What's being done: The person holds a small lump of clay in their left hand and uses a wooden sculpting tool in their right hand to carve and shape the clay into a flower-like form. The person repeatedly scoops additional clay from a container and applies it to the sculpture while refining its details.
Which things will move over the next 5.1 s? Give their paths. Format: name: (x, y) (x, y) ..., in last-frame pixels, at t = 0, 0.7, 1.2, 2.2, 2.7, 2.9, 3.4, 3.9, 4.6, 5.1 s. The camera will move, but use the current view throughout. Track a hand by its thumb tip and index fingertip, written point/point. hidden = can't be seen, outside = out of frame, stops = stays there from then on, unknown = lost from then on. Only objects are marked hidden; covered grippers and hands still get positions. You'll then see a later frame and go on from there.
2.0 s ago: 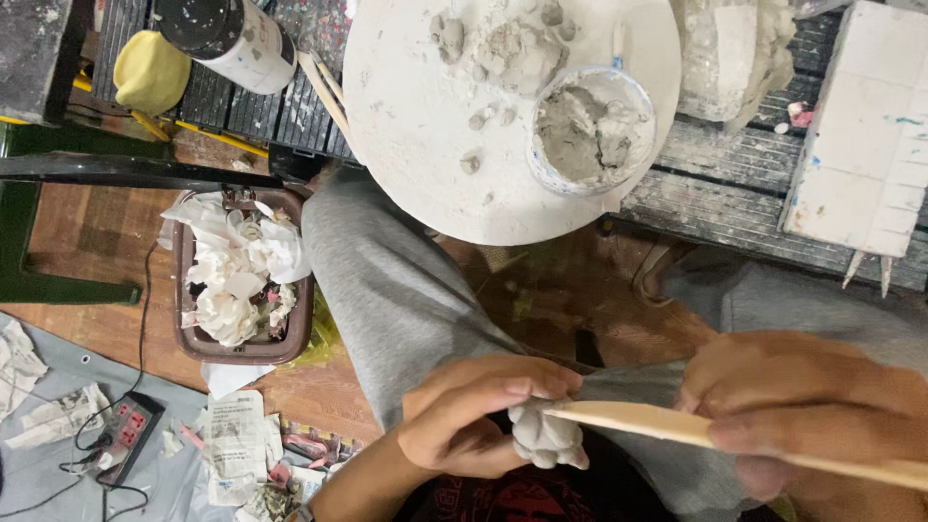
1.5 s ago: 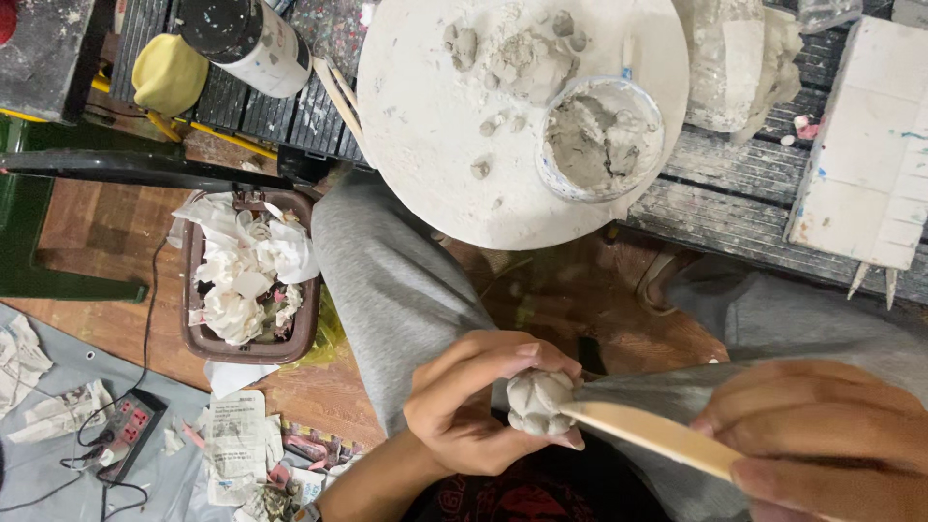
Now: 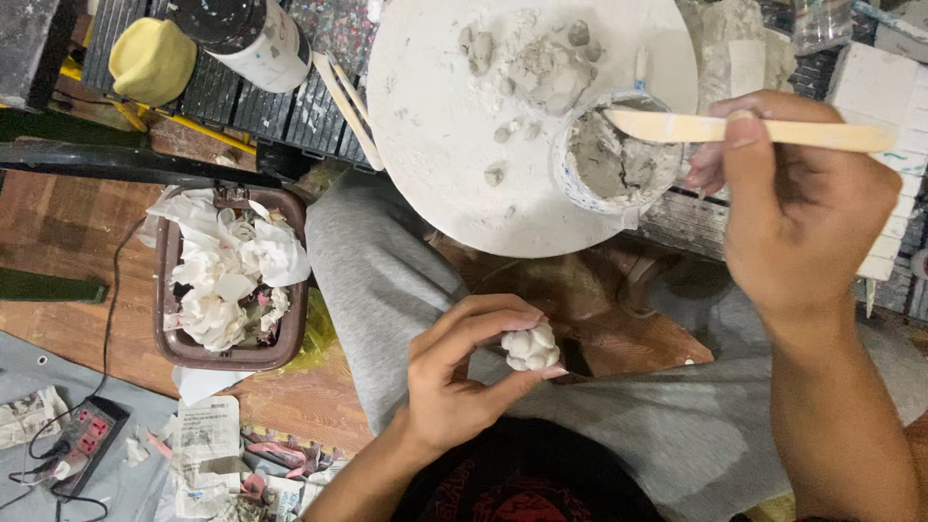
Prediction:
small clay flower sculpture: (531, 347) (522, 337) (516, 336) (550, 417) (545, 393) (546, 386) (527, 345) (528, 338) (522, 324) (553, 395)
wooden sculpting knife: (751, 132) (765, 124) (780, 217) (745, 404) (765, 380) (773, 343) (762, 262) (739, 209) (785, 200) (717, 349)
left hand: (552, 371)/(532, 317) (545, 362)/(525, 311) (531, 355)/(519, 313) (560, 432)/(548, 391) (557, 407)/(550, 367) (559, 408)/(556, 362) (543, 358)/(533, 319) (543, 356)/(533, 312) (536, 341)/(522, 298) (558, 390)/(548, 374)
right hand: (743, 119)/(725, 120) (766, 126)/(739, 125) (794, 228)/(773, 211) (787, 414)/(758, 395) (820, 390)/(773, 374) (847, 363)/(799, 336) (759, 264)/(768, 244) (710, 204)/(718, 179) (777, 226)/(781, 205) (752, 311)/(724, 334)

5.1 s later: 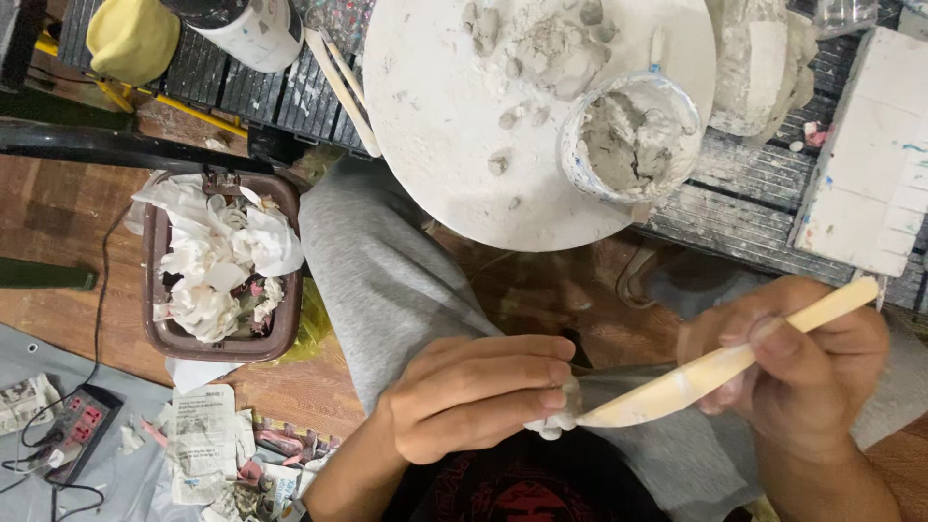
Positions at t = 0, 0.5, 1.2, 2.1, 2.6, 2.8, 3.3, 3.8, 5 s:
small clay flower sculpture: (560, 410) (551, 362) (545, 343) (558, 350) (558, 349) (555, 340) (560, 340) (560, 344) (573, 355)
wooden sculpting knife: (731, 360) (730, 355) (701, 433) (694, 426) (703, 402) (677, 417) (684, 412) (679, 411) (699, 411)
left hand: (564, 403)/(555, 390) (559, 384)/(552, 345) (535, 364)/(530, 312) (550, 380)/(540, 322) (548, 377)/(540, 317) (540, 361)/(535, 304) (541, 357)/(541, 302) (544, 361)/(546, 307) (555, 376)/(555, 332)
right hand: (771, 322)/(739, 343) (779, 329)/(739, 339) (722, 455)/(716, 434) (715, 439)/(699, 420) (730, 417)/(698, 397) (703, 429)/(678, 407) (707, 426)/(689, 398) (703, 422)/(685, 398) (723, 425)/(699, 404)

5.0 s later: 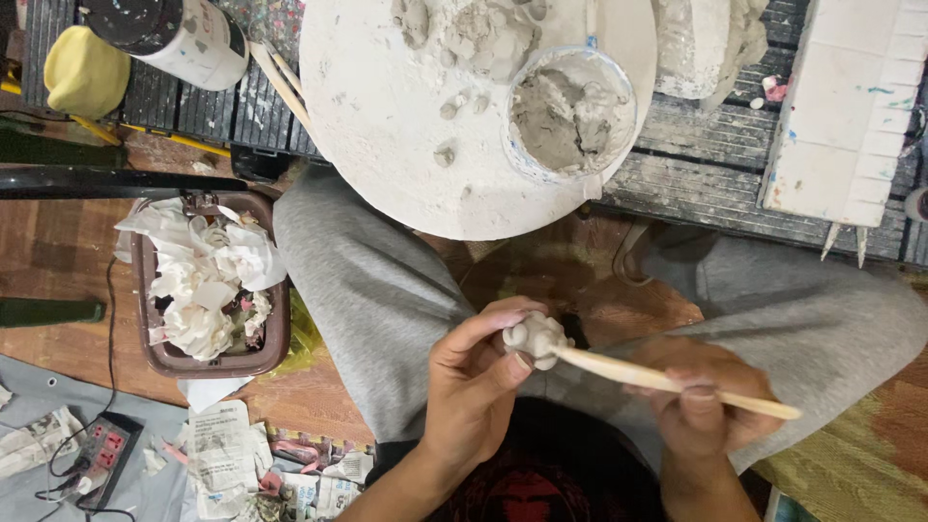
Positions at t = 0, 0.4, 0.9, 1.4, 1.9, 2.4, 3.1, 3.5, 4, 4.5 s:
small clay flower sculpture: (536, 339) (541, 347) (547, 353) (548, 357) (547, 359) (550, 360) (549, 362) (547, 362) (550, 365) (556, 359)
wooden sculpting knife: (676, 384) (700, 398) (701, 412) (705, 404) (706, 408) (715, 413) (713, 421) (723, 416) (699, 411) (698, 393)
left hand: (521, 362)/(517, 318) (528, 367)/(529, 316) (543, 382)/(541, 329) (540, 382)/(539, 330) (538, 383)/(536, 335) (539, 384)/(539, 334) (541, 384)/(541, 339) stops
right hand: (699, 396)/(676, 377) (709, 414)/(707, 390) (717, 428)/(693, 401) (708, 415)/(699, 395) (721, 426)/(700, 396) (742, 429)/(703, 403) (725, 440)/(709, 415) (730, 435)/(709, 404) (785, 433)/(703, 417) (713, 404)/(704, 387)

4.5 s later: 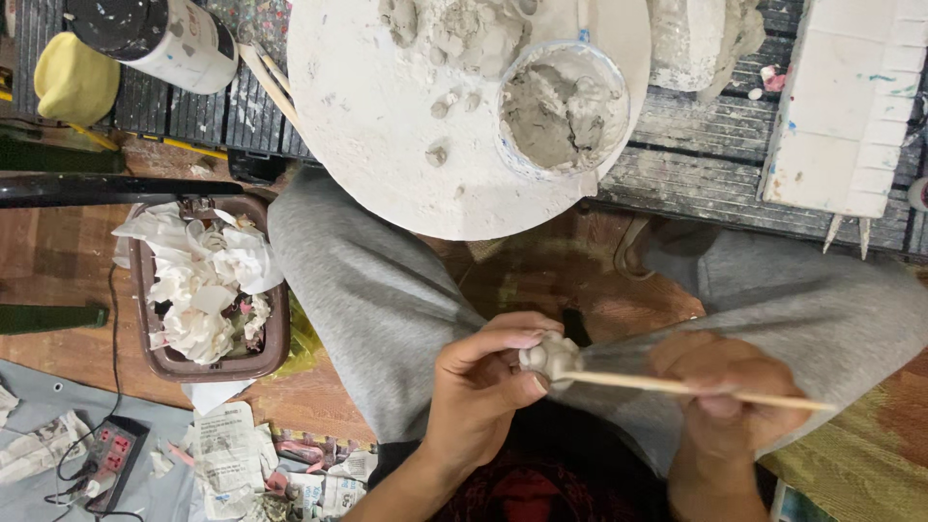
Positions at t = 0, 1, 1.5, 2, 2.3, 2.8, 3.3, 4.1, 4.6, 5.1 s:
small clay flower sculpture: (551, 358) (556, 375) (555, 373) (555, 371) (557, 373) (558, 373) (556, 379) (554, 375) (543, 357) (541, 342)
wooden sculpting knife: (696, 389) (718, 384) (725, 406) (709, 410) (724, 412) (720, 413) (727, 407) (739, 440) (707, 416) (745, 395)
left hand: (541, 384)/(533, 343) (553, 415)/(536, 345) (557, 415)/(530, 330) (560, 414)/(525, 325) (563, 416)/(531, 331) (565, 414)/(531, 337) (561, 420)/(524, 350) (563, 419)/(513, 325) (550, 392)/(509, 307) (542, 378)/(520, 323)
right hand: (711, 400)/(702, 382) (749, 393)/(720, 370) (745, 415)/(719, 397) (735, 423)/(715, 399) (753, 426)/(718, 397) (736, 418)/(713, 397) (738, 415)/(720, 397) (744, 453)/(727, 431) (737, 437)/(702, 405) (771, 421)/(744, 380)

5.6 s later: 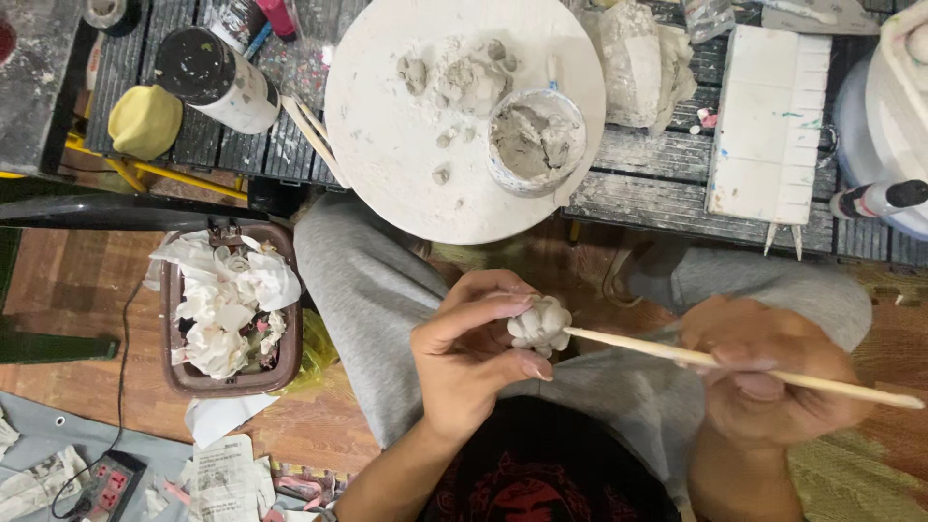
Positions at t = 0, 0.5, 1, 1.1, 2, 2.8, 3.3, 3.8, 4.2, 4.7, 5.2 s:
small clay flower sculpture: (539, 323) (551, 331) (559, 335) (561, 335) (561, 330) (561, 336) stops
wooden sculpting knife: (741, 367) (750, 368) (754, 367) (754, 360) (712, 298) (719, 312) (749, 322) (744, 344) (741, 357) (732, 362) (740, 357)
left hand: (546, 369)/(525, 306) (554, 371)/(539, 304) (554, 373)/(545, 305) (554, 370)/(545, 304) (563, 377)/(549, 315) (560, 381)/(549, 319) (556, 372)/(545, 310) (545, 370)/(544, 310) (546, 372)/(542, 310) (544, 376)/(540, 313) (550, 374)/(540, 318)
right hand: (747, 389)/(724, 349) (743, 384)/(727, 351) (761, 385)/(735, 357) (775, 380)/(735, 351) (728, 267)/(706, 283) (738, 287)/(711, 295) (760, 302)/(732, 312) (767, 347)/(736, 330) (772, 370)/(735, 343) (743, 378)/(721, 353) (755, 364)/(731, 349)

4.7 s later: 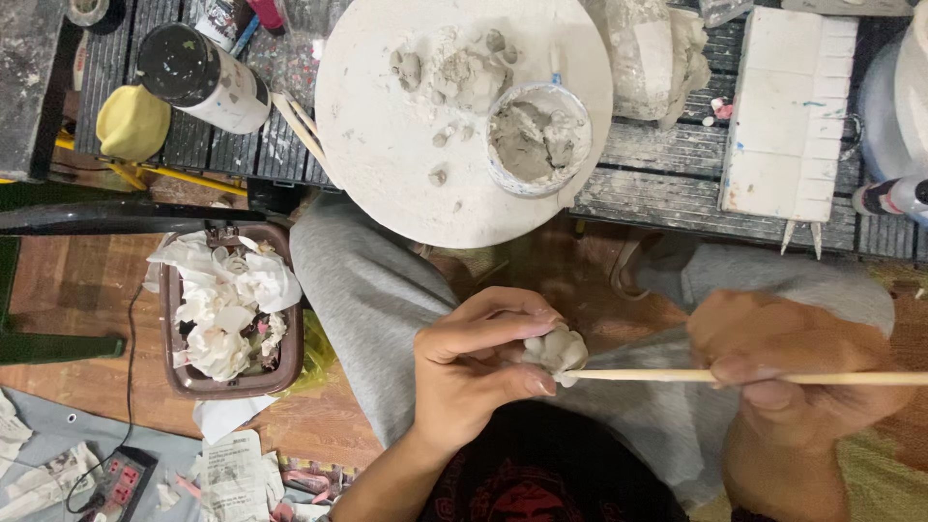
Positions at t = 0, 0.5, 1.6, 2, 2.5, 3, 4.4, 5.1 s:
small clay flower sculpture: (558, 352) (559, 350) (572, 360) (577, 374) (578, 378) (576, 378) (556, 346) (553, 344)
wooden sculpting knife: (747, 377) (754, 370) (740, 318) (733, 321) (732, 331) (750, 343) (752, 304) (746, 358)
left hand: (547, 388)/(543, 322) (552, 387)/(543, 327) (552, 372)/(562, 324) (559, 377)/(569, 338) (560, 382)/(571, 343) (558, 376)/(573, 345) (534, 343)/(549, 311) (521, 317)/(561, 307)
right hand: (759, 395)/(734, 366) (771, 377)/(745, 361) (743, 291)/(721, 296) (731, 304)/(710, 295) (731, 321)/(711, 310) (747, 331)/(725, 323) (774, 301)/(744, 296) (759, 369)/(741, 344)

